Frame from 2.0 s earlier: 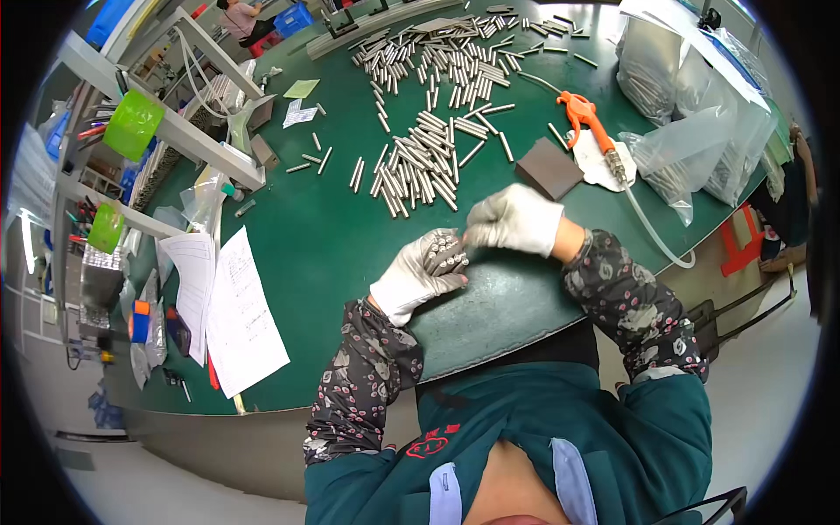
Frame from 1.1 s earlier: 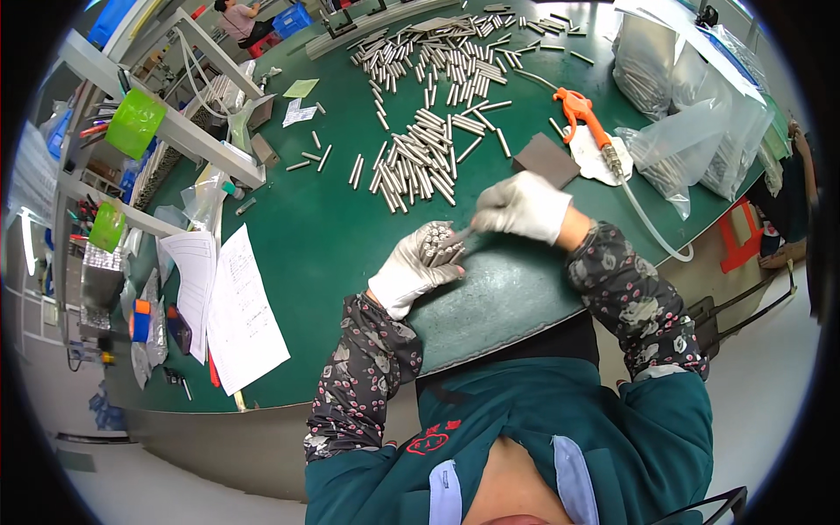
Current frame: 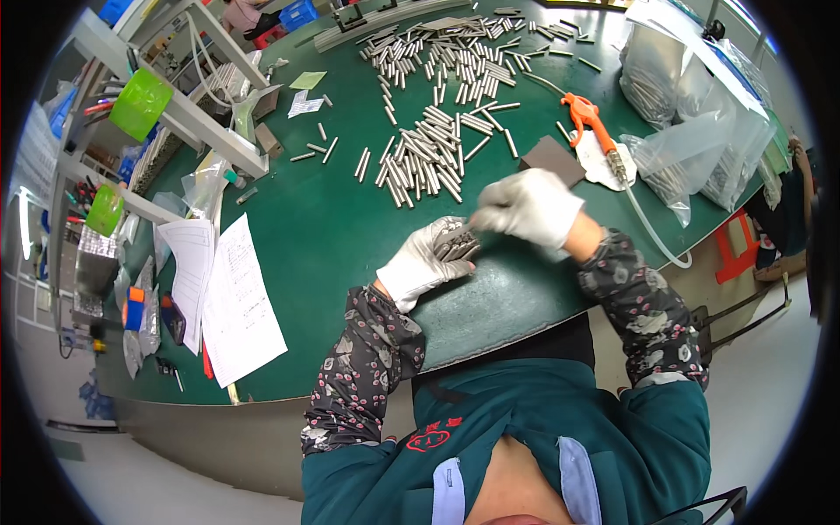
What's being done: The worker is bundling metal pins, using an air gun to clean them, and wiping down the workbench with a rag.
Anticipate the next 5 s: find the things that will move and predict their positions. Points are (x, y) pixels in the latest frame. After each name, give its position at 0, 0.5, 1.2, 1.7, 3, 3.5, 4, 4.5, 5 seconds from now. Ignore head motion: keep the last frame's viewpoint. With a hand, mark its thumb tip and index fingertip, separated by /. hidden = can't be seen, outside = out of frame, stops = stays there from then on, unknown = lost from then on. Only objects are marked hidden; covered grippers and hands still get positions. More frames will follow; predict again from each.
red-handled metal file: (458, 234) (486, 206) (525, 242) (555, 271) stops
brown sanding block: (553, 157) (553, 157) (553, 157) (553, 157) (482, 199) (495, 186) (508, 175) (526, 175) (534, 178)
left hand: (476, 276)/(478, 230) (475, 277)/(474, 232) (481, 274)/(475, 226) (479, 263)/(465, 223) (476, 246)/(462, 200) (476, 235)/(451, 196) (473, 249)/(450, 197) (477, 255)/(455, 195) (477, 254)/(462, 202)
right hand: (477, 224)/(481, 216) (500, 200)/(508, 197) (540, 240)/(548, 213) (449, 255)/(455, 224) (498, 231)/(481, 193) (506, 206)/(498, 178) (502, 213)/(489, 190) (515, 213)/(510, 183) (518, 218)/(511, 182)

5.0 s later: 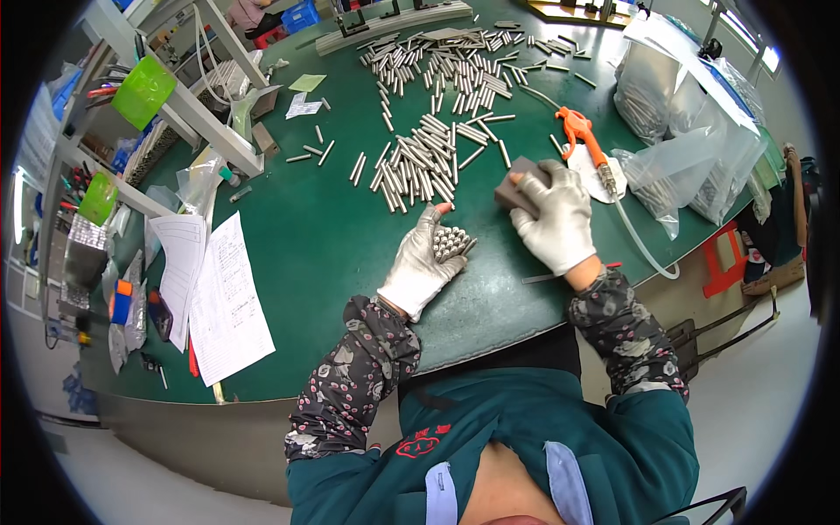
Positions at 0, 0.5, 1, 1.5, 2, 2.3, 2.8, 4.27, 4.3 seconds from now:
bundle of metal pins: (451, 243) (449, 244) (446, 247) (440, 246) (436, 243) stops
brown sanding block: (522, 186) (519, 185) (506, 183) (494, 220) (478, 228) (477, 228) (493, 225) (507, 227) (507, 227)
right hand: (506, 226)/(499, 191) (510, 225)/(506, 189) (497, 228)/(501, 177) (498, 252)/(501, 203) (478, 258)/(486, 213) (477, 260)/(484, 213) (494, 255)/(502, 212) (551, 215)/(561, 192) (531, 228)/(541, 194)

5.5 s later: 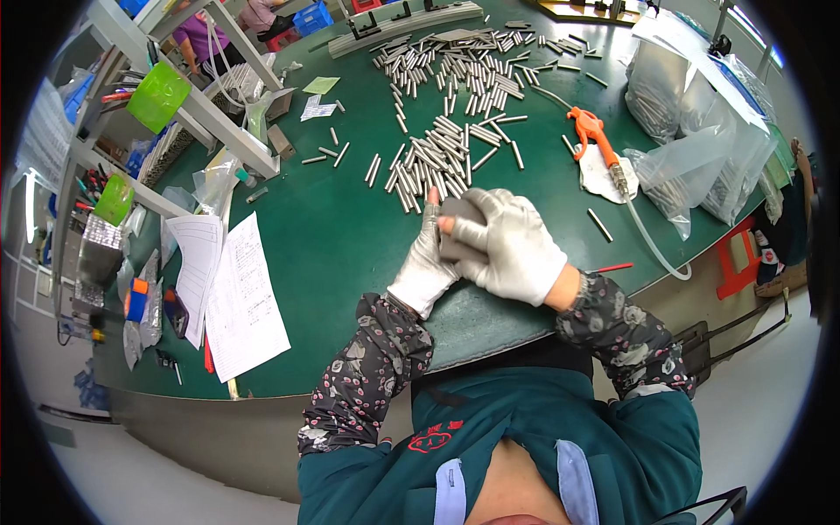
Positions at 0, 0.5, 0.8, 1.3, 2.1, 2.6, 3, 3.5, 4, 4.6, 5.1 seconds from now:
bundle of metal pins: hidden (456, 251) (450, 247) (453, 241) hidden hidden (468, 245) (463, 246) (442, 240) (458, 244) (452, 241)
brown sanding block: (462, 228) (522, 201) (522, 201) (522, 201) (470, 233) (471, 233) (506, 180) (512, 198) (526, 204) (526, 204) (518, 199)
left hand: (464, 232)/(442, 194) (484, 271)/(445, 189) (476, 269)/(438, 192) (480, 261)/(437, 192) (454, 229)/(441, 198) (467, 236)/(445, 204) (478, 266)/(443, 191) (475, 268)/(436, 189) (470, 251)/(433, 191) (478, 256)/(460, 211) (469, 257)/(457, 216)
right hand: (459, 254)/(450, 225) (471, 262)/(465, 230) (457, 257)/(451, 231) (460, 247)/(456, 227) (482, 252)/(469, 220) (489, 236)/(478, 211) (494, 216)/(491, 193) (492, 234)/(495, 201) (467, 220)/(434, 230) (470, 219)/(446, 223) (511, 222)/(517, 185)

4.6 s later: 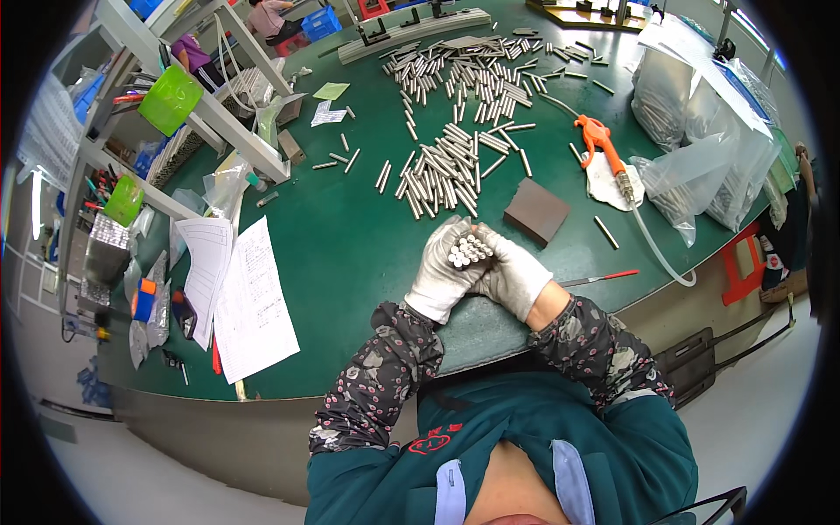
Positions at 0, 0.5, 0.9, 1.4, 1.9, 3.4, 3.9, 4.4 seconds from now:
brown sanding block: (535, 211) (528, 208) (518, 199) (522, 173) (533, 176) (538, 217) stops
white rag: (613, 182) (613, 182) (613, 182) (613, 182) (613, 182) (600, 180) (604, 124) (435, 238)
right hand: (481, 226)/(457, 230) (521, 230)/(528, 193) (511, 246)/(502, 202) (516, 222)/(502, 188) (517, 215)/(512, 198) (600, 164)/(608, 163) (609, 127)/(600, 123) (433, 217)/(441, 213)

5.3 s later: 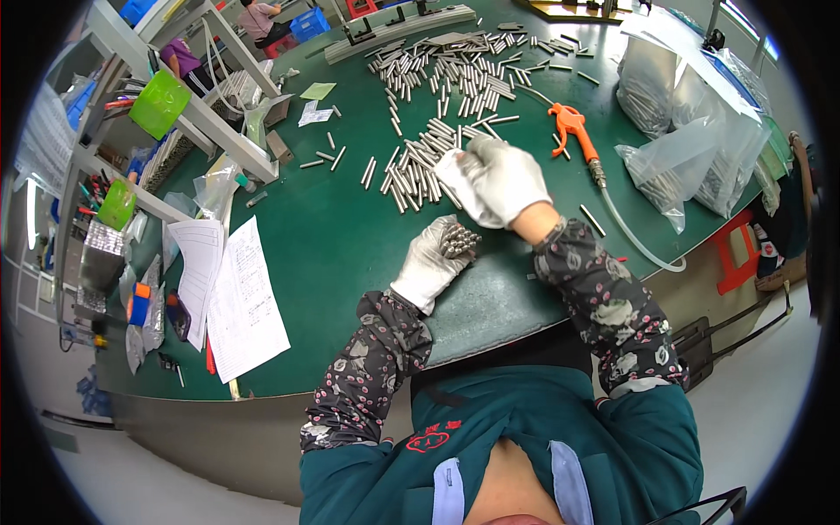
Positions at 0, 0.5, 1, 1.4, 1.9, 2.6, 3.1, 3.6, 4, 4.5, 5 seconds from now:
bundle of metal pins: (458, 241) (452, 245) (446, 248) (443, 251) (448, 254) (450, 257) (453, 264) (451, 262) (450, 267) (451, 263) (448, 253)
white rag: (462, 186) (413, 253) (520, 167) (479, 231) (494, 248) (495, 266) (470, 246) (506, 246) (500, 260) (516, 271) (522, 272)
left hand: (470, 250)/(459, 216) (481, 258)/(465, 224) (466, 269)/(457, 224) (462, 267)/(458, 224) (474, 268)/(466, 223) (473, 269)/(472, 232) (472, 280)/(474, 249) (468, 286)/(470, 237) (468, 284)/(470, 242) (470, 282)/(470, 242) (468, 275)/(460, 233)
right hand: (451, 173)/(462, 175) (432, 211)/(440, 201) (513, 140)/(523, 142) (466, 207)/(471, 193) (468, 216)/(472, 211) (461, 247)/(461, 233) (472, 249)/(471, 236) (473, 232)/(469, 219) (457, 246)/(459, 233) (470, 257)/(475, 251) (485, 251)/(489, 246)

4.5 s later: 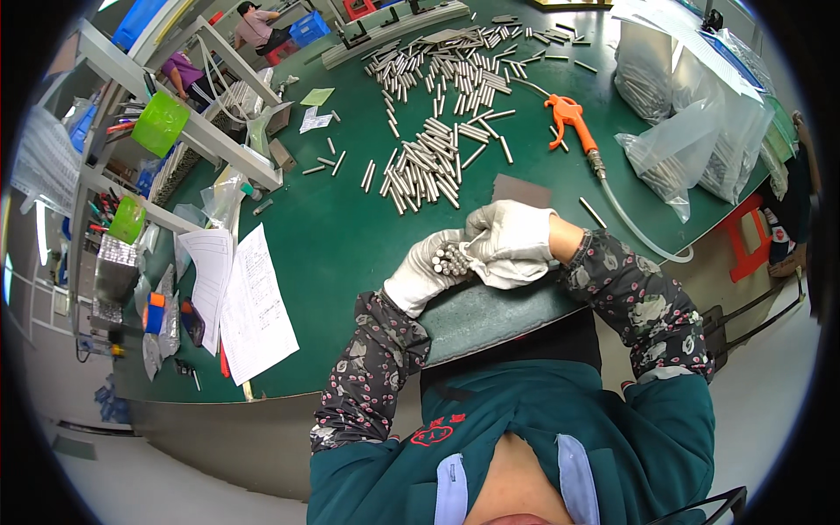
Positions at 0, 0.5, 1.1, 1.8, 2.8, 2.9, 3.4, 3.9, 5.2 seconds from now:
bundle of metal pins: (450, 261) (448, 252) (450, 252) hidden (452, 252) (453, 250) (448, 256) (453, 248) (464, 373)
white rag: (507, 269) (513, 270) (507, 270) (479, 273) (545, 142) (531, 128) (549, 128) stops
orange air gun: (571, 118) (571, 118) (571, 118) (571, 118) (571, 118) (571, 118) (571, 118) (602, 75) (590, 358)
left hand: (470, 280)/(469, 240) (469, 272)/(459, 231) (472, 271)/(461, 228) (476, 257)/(472, 231) (468, 264)/(456, 223) (464, 258)/(453, 219) (465, 272)/(454, 229) (470, 263)/(463, 224) (477, 383)/(471, 369)
right hand: (467, 255)/(474, 248) (483, 249)/(488, 243) (481, 247)/(486, 235) (458, 247)/(466, 238) (545, 125)/(556, 106) (539, 117)/(554, 88) (595, 139)/(599, 133) (605, 113)/(613, 108) (593, 380)/(592, 363)

